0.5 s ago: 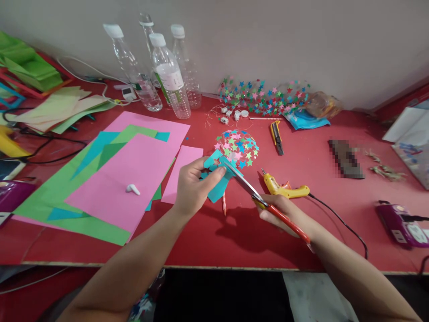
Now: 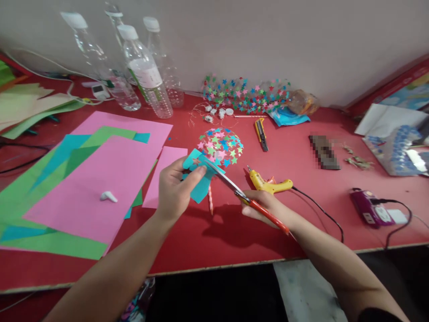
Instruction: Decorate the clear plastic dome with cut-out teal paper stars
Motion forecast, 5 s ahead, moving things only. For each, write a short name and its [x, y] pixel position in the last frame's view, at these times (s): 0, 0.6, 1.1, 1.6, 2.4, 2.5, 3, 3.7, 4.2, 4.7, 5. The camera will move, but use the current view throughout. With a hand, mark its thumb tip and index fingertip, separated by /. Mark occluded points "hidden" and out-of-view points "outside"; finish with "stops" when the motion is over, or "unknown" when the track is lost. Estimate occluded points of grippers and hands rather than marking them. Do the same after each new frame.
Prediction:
teal paper piece with star cut-outs: [200, 175] [216, 180] [217, 182] [216, 183] [209, 179] [212, 173] [208, 153] [195, 159] [196, 154] stops
left hand: [205, 167]/[204, 172] [214, 175]/[211, 191] [217, 175]/[212, 193] [215, 175]/[207, 195] [210, 169]/[206, 181] [220, 174]/[215, 186] [210, 166]/[207, 161] [207, 165]/[207, 173] [205, 166]/[204, 172] [209, 164]/[211, 172] [209, 164]/[210, 172]
right hand: [238, 214]/[253, 211] [242, 210]/[250, 214] [242, 209]/[244, 217] [241, 210]/[249, 216] [245, 209]/[253, 213] [246, 204]/[251, 210] [244, 200]/[253, 208] [238, 209]/[251, 212] [239, 204]/[250, 212] [238, 206]/[250, 213] [237, 208]/[251, 213]

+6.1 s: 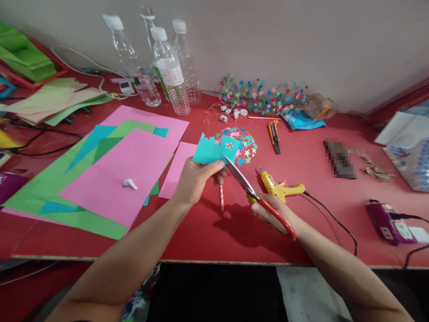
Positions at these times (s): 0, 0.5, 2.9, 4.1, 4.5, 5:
teal paper piece with star cut-outs: [217, 150] [216, 155] [219, 145] [229, 147] stops

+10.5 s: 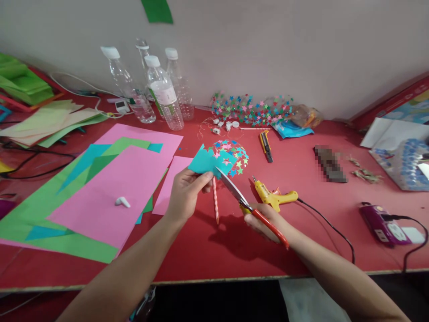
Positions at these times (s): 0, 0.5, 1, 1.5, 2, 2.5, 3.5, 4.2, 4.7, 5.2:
teal paper piece with star cut-outs: [212, 163] [212, 162] [216, 165] [223, 163] [226, 166] [227, 170] [232, 171] [229, 177] stops
right hand: [241, 217]/[255, 223] [237, 223]/[255, 224] [237, 225]/[256, 224] [238, 224]/[254, 224] [244, 221]/[258, 222] [246, 223]/[257, 223] [243, 221]/[256, 222] stops

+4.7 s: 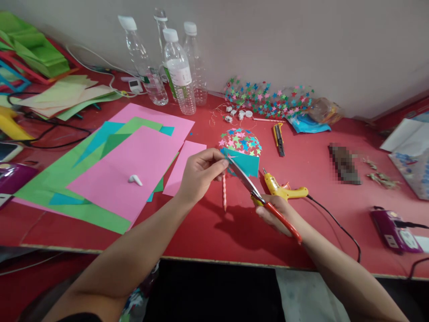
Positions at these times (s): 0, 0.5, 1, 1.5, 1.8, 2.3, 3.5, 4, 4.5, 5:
teal paper piece with star cut-outs: [243, 164] [243, 163] [245, 154] [245, 152] [245, 151] [236, 147] [200, 151] stops
red and yellow handled scissors: [263, 200] [262, 200] [262, 199] [262, 199] [262, 200] [271, 194] [304, 161] [273, 152] stops
small teal paper star: hidden hidden hidden hidden hidden hidden [251, 177] [247, 188] [249, 190] [251, 191]
left hand: [227, 162]/[224, 168] [228, 161]/[225, 168] [228, 163]/[227, 167] [231, 163]/[228, 168] [230, 163]/[228, 168] [222, 157]/[219, 161] [246, 176]/[242, 184] [245, 186]/[242, 192] [248, 188]/[243, 195] [250, 190]/[246, 197]
right hand: [253, 211]/[266, 214] [251, 211]/[265, 213] [256, 210]/[265, 216] [254, 208]/[263, 217] [252, 209]/[265, 216] [263, 204]/[269, 213] [285, 164]/[290, 169] [275, 162]/[277, 159] [313, 159]/[305, 155] [377, 179]/[372, 168]

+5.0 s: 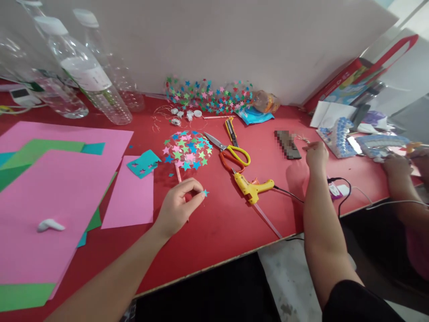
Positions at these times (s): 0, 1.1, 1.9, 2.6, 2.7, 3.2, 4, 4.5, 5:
yellow hot glue gun: [249, 189] [249, 189] [242, 181] [234, 188] [234, 188] [232, 192] [230, 189] [226, 195] [230, 188]
small teal paper star: [206, 193] [207, 195] [206, 191] [216, 196] [216, 196] [216, 194] [216, 194] [213, 194] [216, 196]
left hand: [204, 192]/[202, 200] [205, 194]/[203, 200] [204, 190]/[203, 195] [214, 198]/[212, 200] [214, 197]/[213, 200] [215, 198]/[216, 201] [212, 194]/[214, 201] [213, 193]/[214, 201] [214, 198]/[214, 201]
right hand: [310, 151]/[305, 143] [286, 156]/[301, 145] [255, 187]/[243, 174] [220, 197]/[225, 191] [219, 198]/[224, 192] stops

